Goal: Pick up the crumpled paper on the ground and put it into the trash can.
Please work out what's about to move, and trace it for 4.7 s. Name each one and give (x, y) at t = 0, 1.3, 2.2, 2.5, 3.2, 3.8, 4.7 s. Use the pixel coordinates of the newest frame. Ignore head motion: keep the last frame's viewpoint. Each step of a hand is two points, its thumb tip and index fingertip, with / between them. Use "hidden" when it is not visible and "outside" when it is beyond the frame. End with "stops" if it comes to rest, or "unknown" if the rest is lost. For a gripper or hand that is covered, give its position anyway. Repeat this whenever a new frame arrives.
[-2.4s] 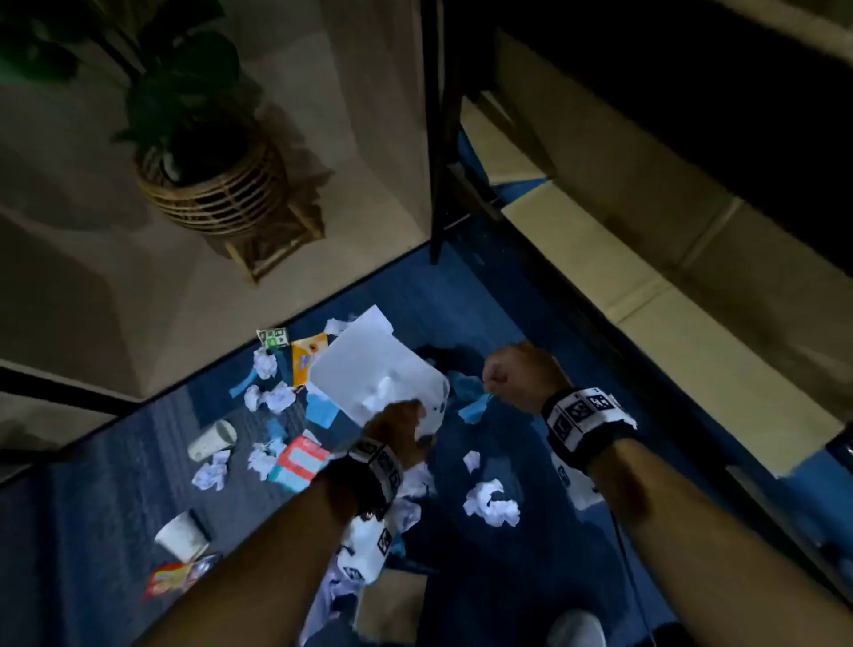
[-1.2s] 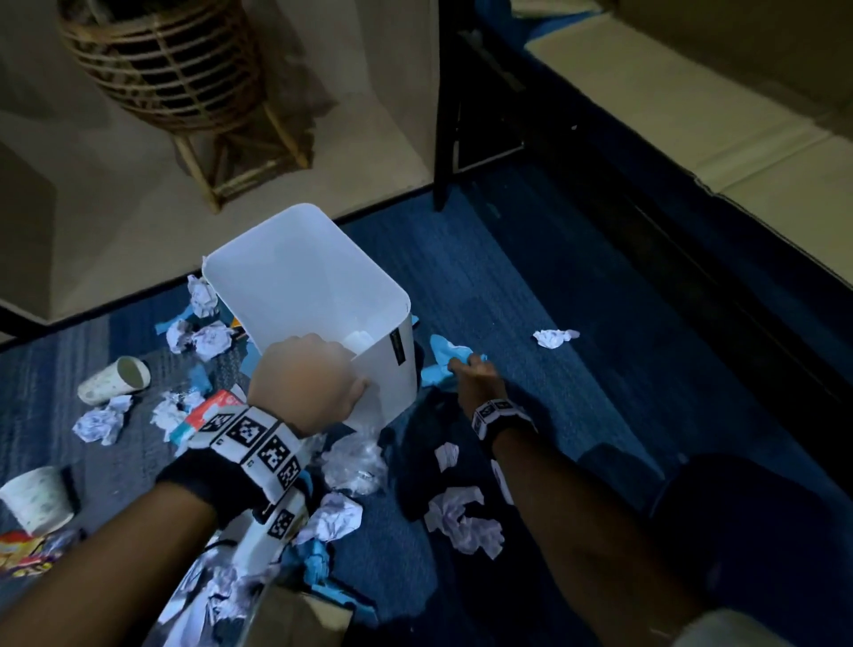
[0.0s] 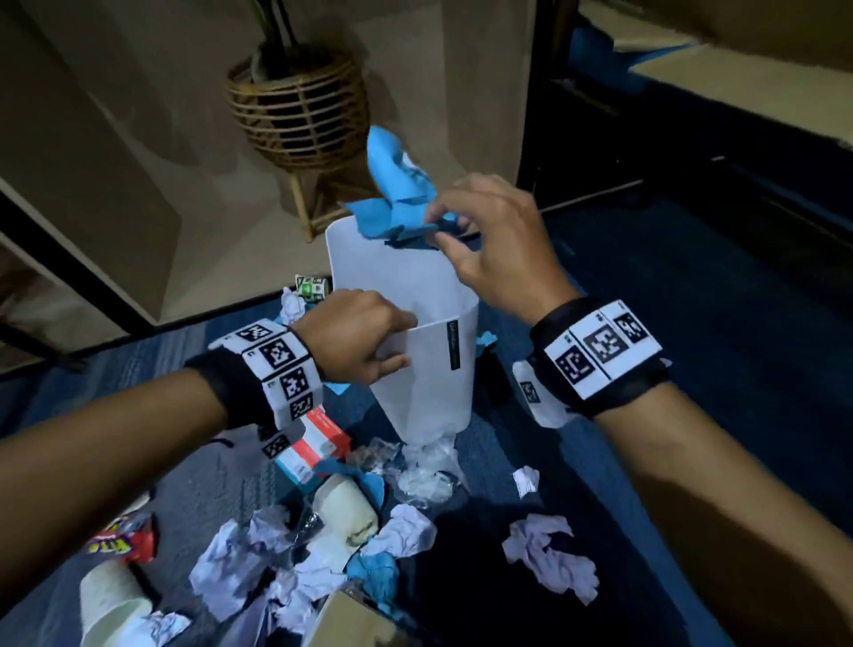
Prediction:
white plastic trash can: (416, 334) (409, 313) stops
small crumpled white paper: hidden (627, 368) (556, 333) (509, 262) hidden hidden hidden
tiny white paper wad: (526, 480) (529, 480) (543, 428) (522, 312) hidden hidden hidden
large crumpled white paper: (550, 556) (550, 556) (550, 556) (550, 556) (550, 556) (550, 556) (547, 381)
left hand: (411, 357)/(402, 342) (530, 459)/(531, 462) (535, 423)/(547, 427) (523, 319)/(528, 299) (389, 305)/(398, 284) (501, 442)/(509, 442) (513, 552)/(518, 539)
right hand: (437, 238)/(433, 225) (626, 382)/(620, 359) (576, 337)/(571, 330) (534, 275)/(531, 259) (473, 306)/(466, 283) (527, 521)/(516, 499) (543, 411)/(546, 361)

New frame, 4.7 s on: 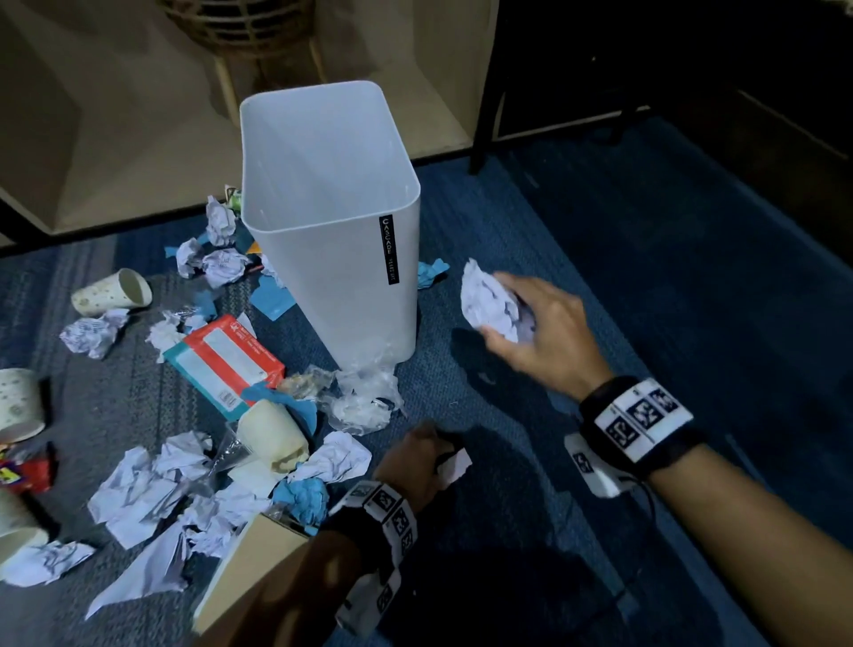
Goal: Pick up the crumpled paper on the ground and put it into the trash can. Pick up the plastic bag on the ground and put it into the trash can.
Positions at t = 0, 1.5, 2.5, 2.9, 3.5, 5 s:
small crumpled blue paper: (432, 272) (432, 272) (416, 274) (420, 257) (454, 110) hidden
clear plastic bag: (363, 396) (363, 396) (363, 396) (363, 396) (363, 396) (387, 399)
left hand: (447, 477)/(454, 465) (348, 179)/(346, 185) (476, 425)/(472, 362) (475, 426)/(472, 363) (446, 425)/(446, 400) (382, 435)/(380, 380)
right hand: (486, 333)/(494, 281) (401, 148)/(410, 109) (421, 294)/(412, 249) (426, 273)/(416, 251) (437, 142)/(442, 84) (384, 384)/(372, 348)

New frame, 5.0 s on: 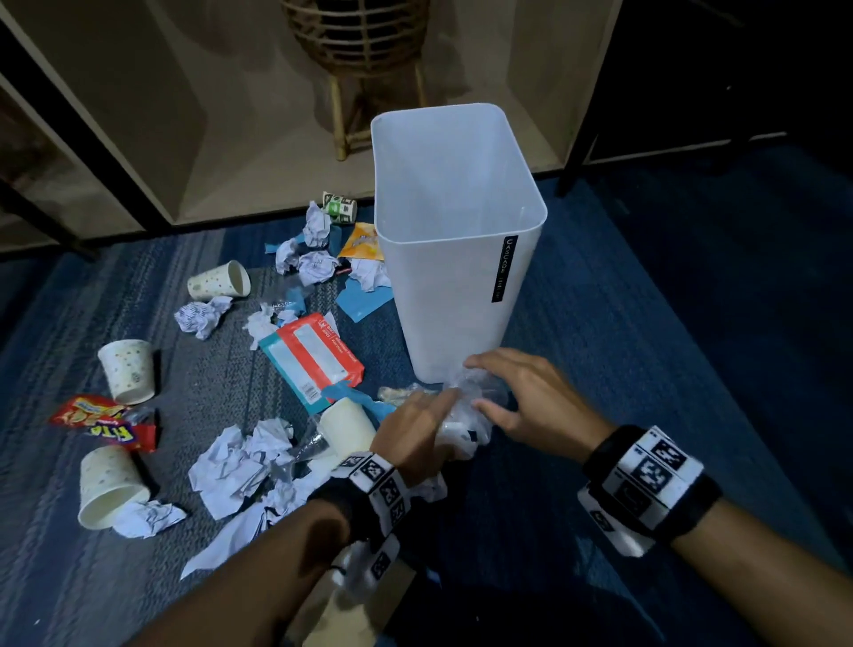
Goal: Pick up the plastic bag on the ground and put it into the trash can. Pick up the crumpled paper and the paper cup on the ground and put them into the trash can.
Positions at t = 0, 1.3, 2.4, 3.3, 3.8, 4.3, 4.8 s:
clear plastic bag: (465, 414) (460, 128) hidden hidden hidden hidden hidden
crumpled white paper ball: (431, 487) (431, 487) (431, 487) (411, 461) (410, 339) (398, 216) hidden
crushed cream paper cup: (346, 427) (346, 427) (346, 427) (364, 456) (364, 421) (333, 319) (416, 109)
left hand: (458, 449)/(461, 394) (377, 132)/(406, 54) (387, 286)/(385, 293) (348, 459)/(383, 431) (342, 445)/(377, 403) (328, 350)/(341, 291) (416, 156)/(412, 81)
right hand: (474, 399)/(464, 362) (537, 148)/(548, 165) (441, 316)/(449, 314) (403, 480)/(404, 445) (394, 360)/(403, 312) (406, 209)/(430, 146) (383, 353)/(385, 333)

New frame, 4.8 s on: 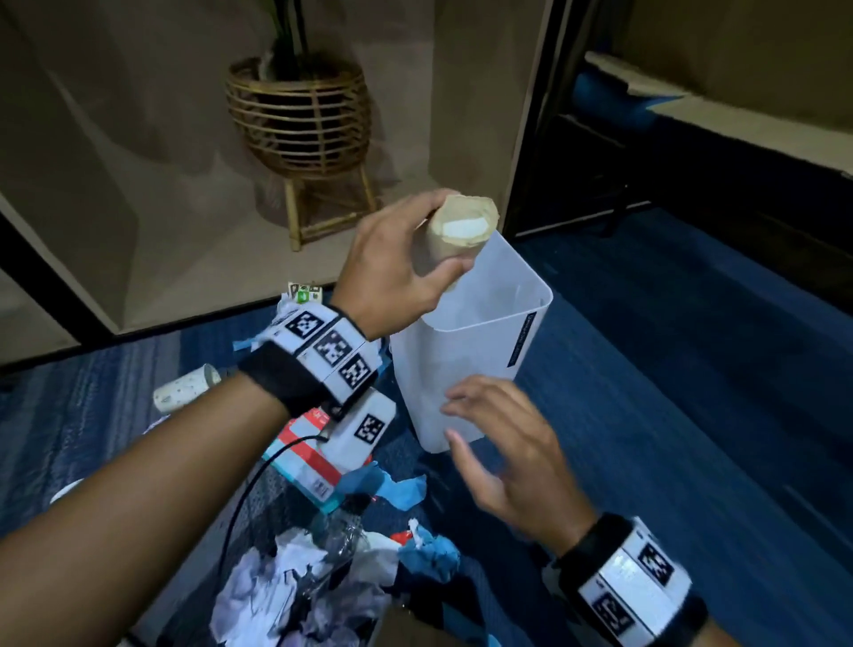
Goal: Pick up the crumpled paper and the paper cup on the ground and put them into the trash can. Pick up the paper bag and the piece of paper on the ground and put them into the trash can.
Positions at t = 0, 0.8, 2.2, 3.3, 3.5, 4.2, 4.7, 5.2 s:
crumpled blue paper ball: (431, 554) (436, 548) (469, 271) hidden hidden hidden hidden hidden
brown paper bag: outside outside (417, 473) (484, 291) hidden hidden hidden hidden
flat white paper piece: (376, 558) (376, 558) (376, 558) (376, 558) (376, 558) (396, 563) (396, 560) (386, 564)
narrow blue paper strip: outside outside outside outside outside (426, 637) (431, 596) (422, 591)
left hand: (469, 262)/(456, 207) (419, 605)/(417, 578) (372, 438)/(364, 450) (431, 286)/(436, 270) (417, 299)/(413, 285) (389, 609)/(393, 557) (382, 575)/(385, 548) (383, 557)/(382, 546)
right hand: (452, 430)/(448, 412) (436, 573)/(429, 517) (460, 288)/(488, 254) (450, 514)/(452, 503) (441, 546)/(446, 525) (448, 616)/(447, 610) (451, 533)/(448, 531) (453, 536)/(446, 538)

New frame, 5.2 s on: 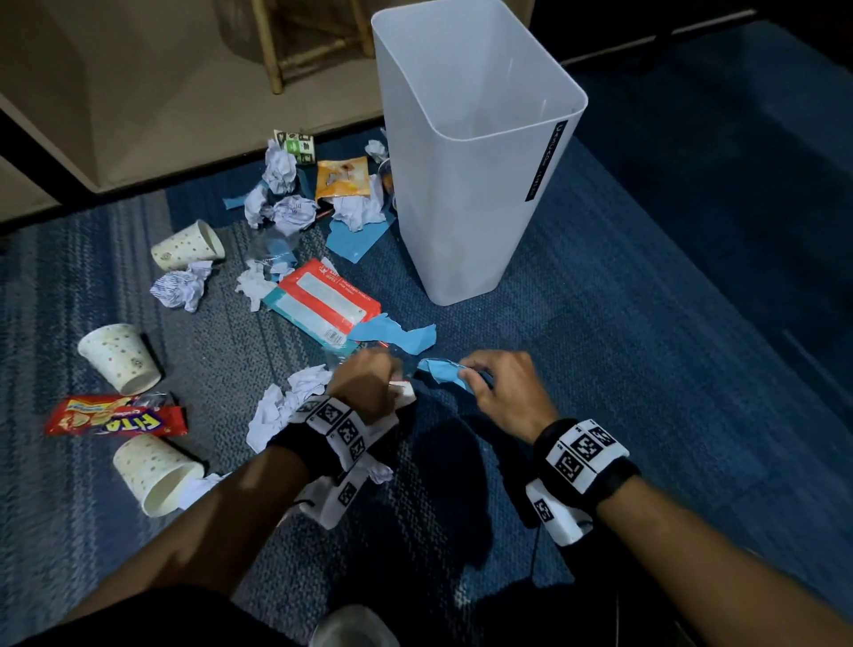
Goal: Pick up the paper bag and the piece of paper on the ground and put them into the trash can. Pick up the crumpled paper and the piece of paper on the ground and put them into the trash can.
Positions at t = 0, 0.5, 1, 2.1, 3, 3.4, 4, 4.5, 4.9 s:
flat white paper piece: (401, 394) (398, 209) (434, 41) hidden hidden hidden hidden hidden hidden
narrow blue paper strip: (445, 372) (500, 202) (480, 79) hidden hidden hidden hidden hidden hidden
clear plastic cup: (357, 370) (357, 370) hidden hidden (336, 287) (325, 39) outside hidden hidden
small red wrapper scrap: (411, 368) (411, 368) (411, 368) (411, 368) (386, 333) (421, 134) (501, 19) hidden hidden
left hand: (398, 390)/(396, 381) (381, 218)/(374, 219) (421, 52)/(410, 63) (385, 349)/(385, 340) (343, 306)/(347, 310) (326, 111)/(327, 112) (430, 1)/(432, 0) (399, 121)/(404, 93) (376, 376)/(364, 366)
right hand: (464, 369)/(457, 371) (520, 230)/(521, 223) (500, 77)/(512, 62) (426, 353)/(422, 350) (412, 350)/(409, 351) (453, 217)/(453, 219) (507, 67)/(515, 59) (479, 142)/(476, 142) (398, 321)/(393, 310)

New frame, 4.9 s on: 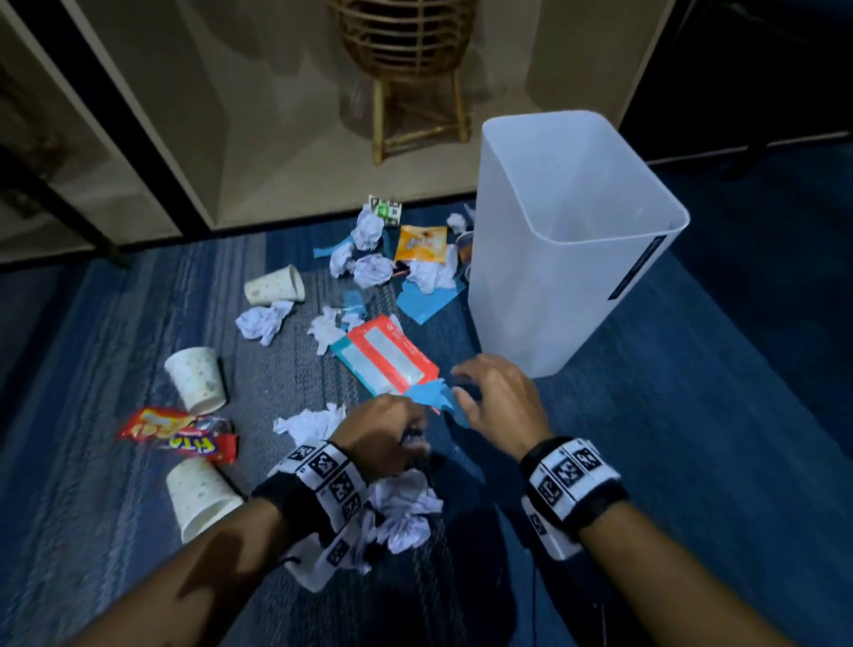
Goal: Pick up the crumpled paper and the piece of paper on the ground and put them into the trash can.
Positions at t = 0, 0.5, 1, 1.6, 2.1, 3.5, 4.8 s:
torn blue paper piece: (433, 395) (434, 396) (444, 408) (489, 311) (645, 122) hidden hidden
loosely crumpled white paper: (407, 494) (418, 490) (415, 470) (441, 262) (552, 103) hidden hidden
small white paper ball: (404, 531) (404, 531) (404, 531) (404, 531) (404, 531) (404, 531) (431, 487)
left hand: (427, 446)/(417, 433) (410, 499)/(421, 472) (406, 466)/(398, 464) (440, 275)/(424, 273) (529, 125)/(510, 126) (385, 427)/(388, 430) (348, 517)/(359, 505)
right hand: (458, 393)/(455, 381) (470, 420)/(466, 411) (458, 420)/(462, 408) (493, 312)/(493, 316) (629, 155)/(625, 156) (431, 412)/(434, 416) (425, 503)/(430, 474)

